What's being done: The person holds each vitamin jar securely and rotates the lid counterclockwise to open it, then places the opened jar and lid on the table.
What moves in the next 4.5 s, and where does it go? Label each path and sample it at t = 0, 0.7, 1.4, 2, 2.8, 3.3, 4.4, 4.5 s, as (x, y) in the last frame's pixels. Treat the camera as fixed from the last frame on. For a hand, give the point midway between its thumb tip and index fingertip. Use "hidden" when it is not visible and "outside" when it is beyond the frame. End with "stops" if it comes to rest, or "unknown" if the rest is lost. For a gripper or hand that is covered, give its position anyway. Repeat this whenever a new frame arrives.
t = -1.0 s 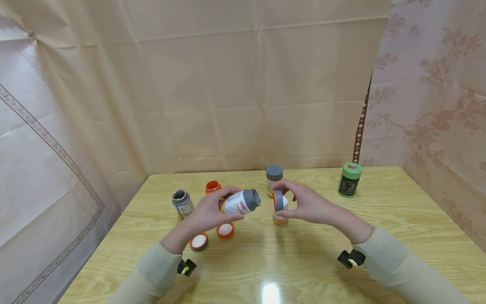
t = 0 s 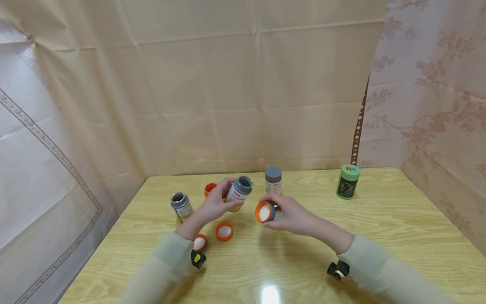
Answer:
gray vitamin jar with white and yellow label: (238, 193) (246, 198) stops
gray and orange jar lid: (265, 212) (256, 227) (248, 235) stops
left hand: (242, 191) (247, 194) (248, 194) (246, 194) (240, 195) (236, 199) (232, 220) (231, 221)
right hand: (262, 213) (254, 229) (248, 235) (249, 237) (252, 236) (273, 221) (282, 209) (281, 210)

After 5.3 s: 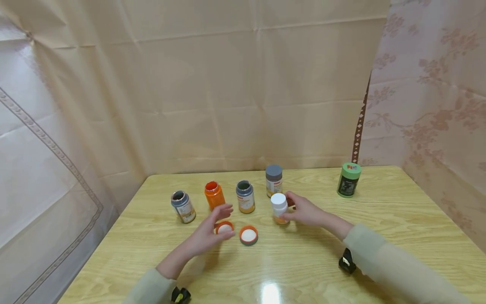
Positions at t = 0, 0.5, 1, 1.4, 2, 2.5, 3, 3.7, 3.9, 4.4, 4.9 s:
small white and orange vitamin jar: (281, 213) (291, 207) (302, 206) (304, 208) stops
left hand: (234, 218) (252, 208) (267, 202) (281, 199) (290, 206) stops
right hand: (280, 208) (289, 204) (297, 207) (299, 210) stops

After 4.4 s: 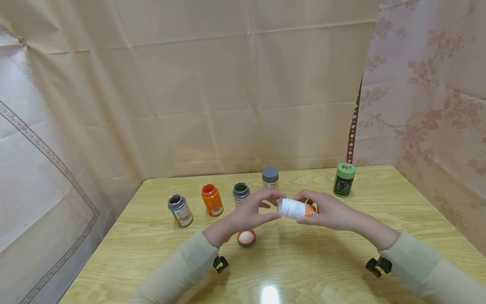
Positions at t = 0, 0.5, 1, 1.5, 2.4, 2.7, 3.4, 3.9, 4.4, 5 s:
right hand: (295, 213) (294, 213) (296, 212) (295, 213) (296, 214) (296, 213) (297, 213) (296, 213) (297, 211) (303, 207)

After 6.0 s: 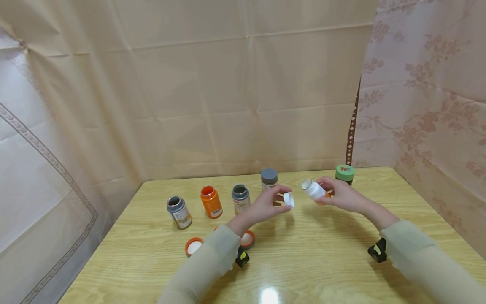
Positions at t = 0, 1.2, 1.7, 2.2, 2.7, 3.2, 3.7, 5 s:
small white jar lid: (289, 200) (302, 214) stops
left hand: (292, 200) (303, 214) (304, 216) (304, 216) (293, 215) (277, 210) (261, 209) (228, 215)
right hand: (315, 193) (312, 193) (313, 194) (314, 192) (317, 189) (315, 185) (302, 184) (274, 184)

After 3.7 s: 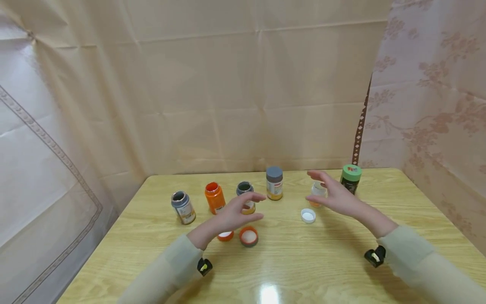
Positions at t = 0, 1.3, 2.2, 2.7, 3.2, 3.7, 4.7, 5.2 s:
gray vitamin jar with white and yellow label: (275, 188) (275, 188) (275, 187) (279, 185) (288, 186) (305, 189) (310, 202) (311, 202)
gray and orange jar lid: (274, 173) (274, 173) (275, 172) (278, 168) (281, 168) (289, 175) (289, 196) (290, 196)
left hand: (265, 207) (232, 213) (228, 215) (243, 208) (260, 193) (273, 184) (295, 196) (295, 200)
right hand: (308, 184) (279, 182) (276, 182) (279, 178) (286, 180) (299, 186) (302, 202) (302, 204)

